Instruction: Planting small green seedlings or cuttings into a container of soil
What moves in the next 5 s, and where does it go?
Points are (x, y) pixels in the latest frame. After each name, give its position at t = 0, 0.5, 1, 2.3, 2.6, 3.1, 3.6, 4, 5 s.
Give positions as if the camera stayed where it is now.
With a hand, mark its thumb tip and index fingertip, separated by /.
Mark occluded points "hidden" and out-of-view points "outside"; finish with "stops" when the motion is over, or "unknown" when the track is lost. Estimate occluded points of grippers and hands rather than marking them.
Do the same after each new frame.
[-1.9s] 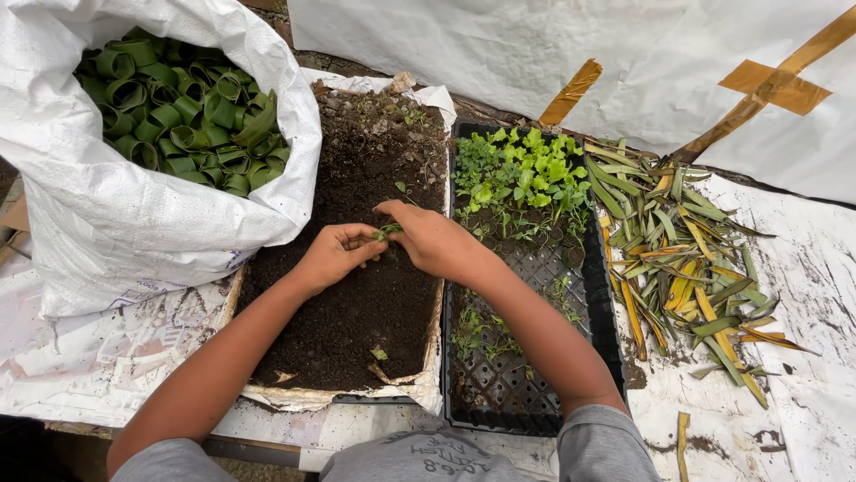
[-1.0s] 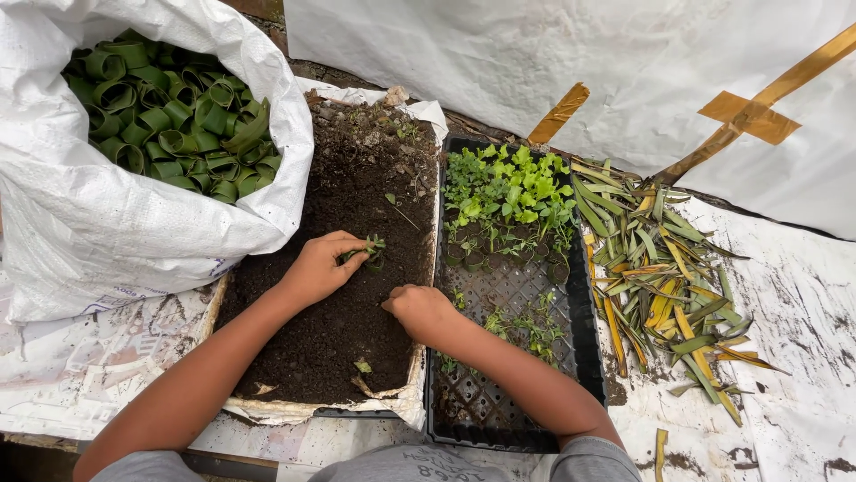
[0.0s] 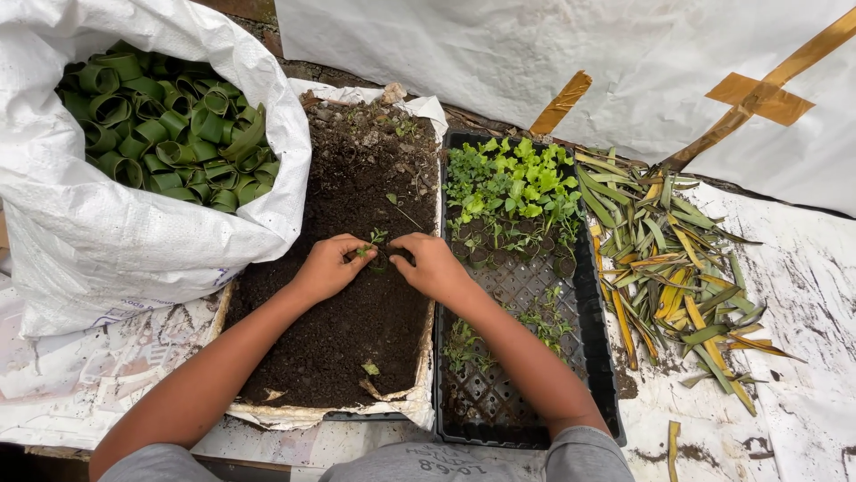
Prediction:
left hand: (370, 251)/(375, 248) (365, 250)/(370, 244) (366, 250)/(369, 245) (377, 249)/(385, 247) (379, 256)/(383, 249) (370, 247)/(382, 242) (361, 231)/(384, 245) (363, 238)/(379, 245) (366, 238)/(382, 248)
right hand: (394, 254)/(390, 240) (393, 256)/(387, 244) (384, 275)/(376, 254) (373, 271)/(388, 221) (383, 284)/(400, 259) (376, 331)/(369, 323) (390, 249)/(379, 233) (400, 251)/(385, 227) (389, 273)/(387, 260)

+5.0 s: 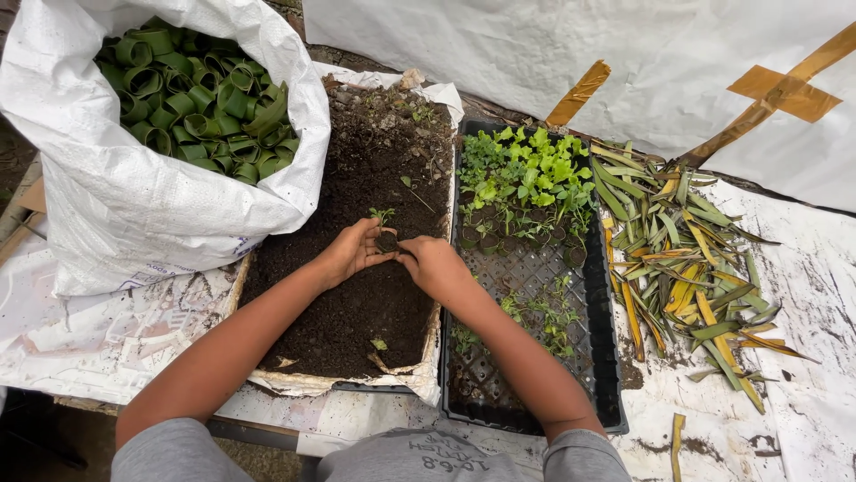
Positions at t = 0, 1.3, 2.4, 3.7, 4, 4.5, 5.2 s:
left hand: (381, 219)/(396, 231) (389, 232)/(398, 233) (396, 242)/(399, 234) (396, 250)/(403, 232) (391, 257)/(404, 236) (396, 256)/(404, 234) (401, 250)/(400, 229)
right hand: (401, 255)/(399, 242) (371, 306)/(362, 271) (376, 310)/(377, 302) (392, 279)/(391, 270) (408, 248)/(405, 233) (405, 261)/(399, 229) (410, 264)/(403, 222)

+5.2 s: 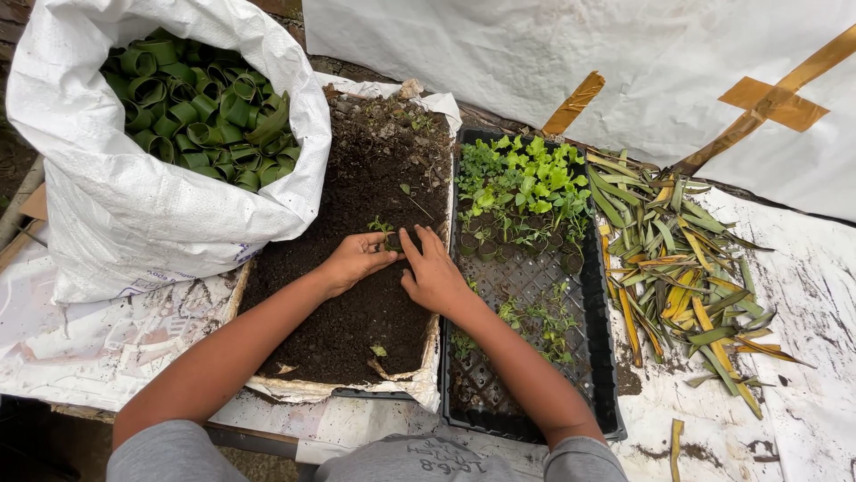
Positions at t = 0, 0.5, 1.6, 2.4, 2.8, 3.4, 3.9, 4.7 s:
small green seedling: (380, 228) (380, 230) (404, 217) (569, 231) (565, 237) (556, 237) stops
rolled green leaf pot: (393, 242) (392, 243) (418, 235) (560, 249) (554, 257) stops
left hand: (399, 256)/(398, 236) (399, 253)/(399, 237) (406, 252)/(402, 236) (405, 255)/(405, 240) (404, 253)/(404, 239) (403, 257)/(404, 240) (385, 229)/(395, 211) (241, 126)/(219, 89)
right hand: (408, 270)/(401, 229) (399, 272)/(393, 229) (408, 248)/(416, 216) (548, 243)/(564, 242) (545, 264)/(558, 252) (548, 265)/(558, 255) (450, 284)/(445, 281) (389, 343)/(363, 316)

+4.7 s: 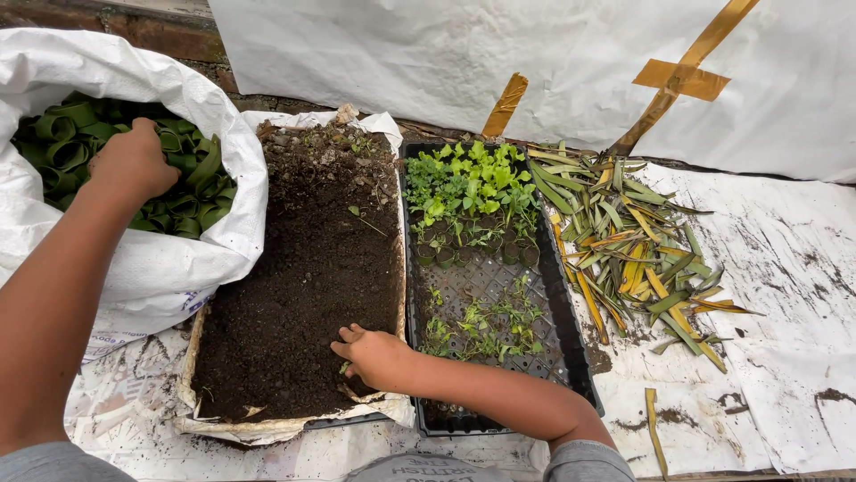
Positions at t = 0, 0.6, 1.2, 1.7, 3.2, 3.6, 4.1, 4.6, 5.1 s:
rolled green leaf pot: hidden (244, 196) (326, 269) (326, 276) (268, 241) (287, 250) (287, 251) (277, 256) (277, 259)
rolled green leaf ring: hidden (337, 282) (372, 263) (209, 130) hidden hidden hidden hidden hidden
left hand: (174, 174)/(147, 141) (237, 220)/(223, 163) (314, 270)/(318, 243) (312, 274)/(318, 258) (277, 245)/(258, 222) (293, 253)/(274, 227) (294, 256)/(278, 232) (284, 262)/(273, 232) (282, 263)/(272, 234)
right hand: (363, 367)/(333, 343) (361, 278)/(358, 259) (364, 270)/(368, 256) (303, 228)/(303, 221) (257, 264)/(244, 242) (249, 287)/(259, 275) (304, 330)/(306, 315) (245, 327)/(248, 306) (234, 339)/(262, 335)

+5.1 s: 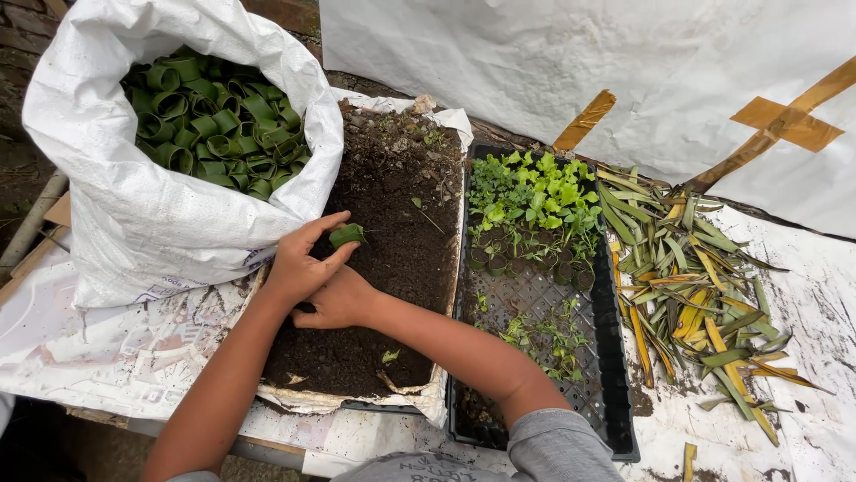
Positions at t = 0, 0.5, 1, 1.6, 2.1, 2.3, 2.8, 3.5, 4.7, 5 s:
rolled green leaf pot: (346, 236) (347, 235) (359, 235) (364, 247) (379, 259) (382, 253) (384, 259) (386, 257) (377, 241) (369, 236)
left hand: (350, 240)/(347, 211) (353, 244)/(349, 215) (366, 245)/(364, 220) (375, 249)/(372, 227) (394, 266)/(384, 228) (390, 262)/(386, 224) (401, 276)/(385, 226) (394, 262)/(392, 243) (381, 246)/(374, 222) (371, 240)/(357, 214)
right hand: (289, 304)/(313, 304) (358, 262)/(359, 254) (383, 329)/(417, 242) (377, 270)/(393, 219) (384, 274)/(384, 246) (389, 274)/(400, 232) (395, 274)/(401, 238) (413, 236)/(411, 215) (387, 298)/(423, 245) (360, 290)/(398, 241)

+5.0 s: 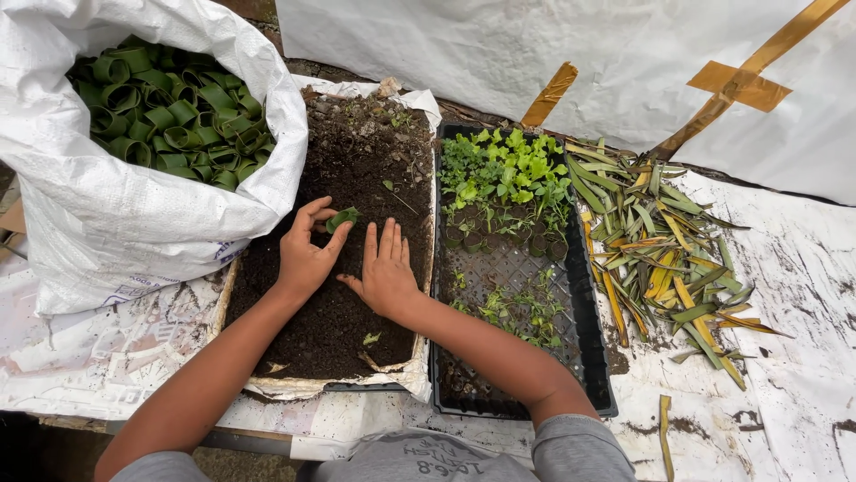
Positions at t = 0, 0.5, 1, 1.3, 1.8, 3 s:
left hand: (344, 223)/(327, 198) (331, 219)/(309, 192) (329, 218)/(309, 193) (329, 218)/(307, 191) (333, 220)/(311, 192) (349, 224)/(347, 176)
right hand: (338, 277)/(373, 226) (275, 333)/(283, 313) (336, 337)/(337, 324) (346, 264)/(348, 249) (281, 352)/(266, 332) (252, 364)/(238, 336)

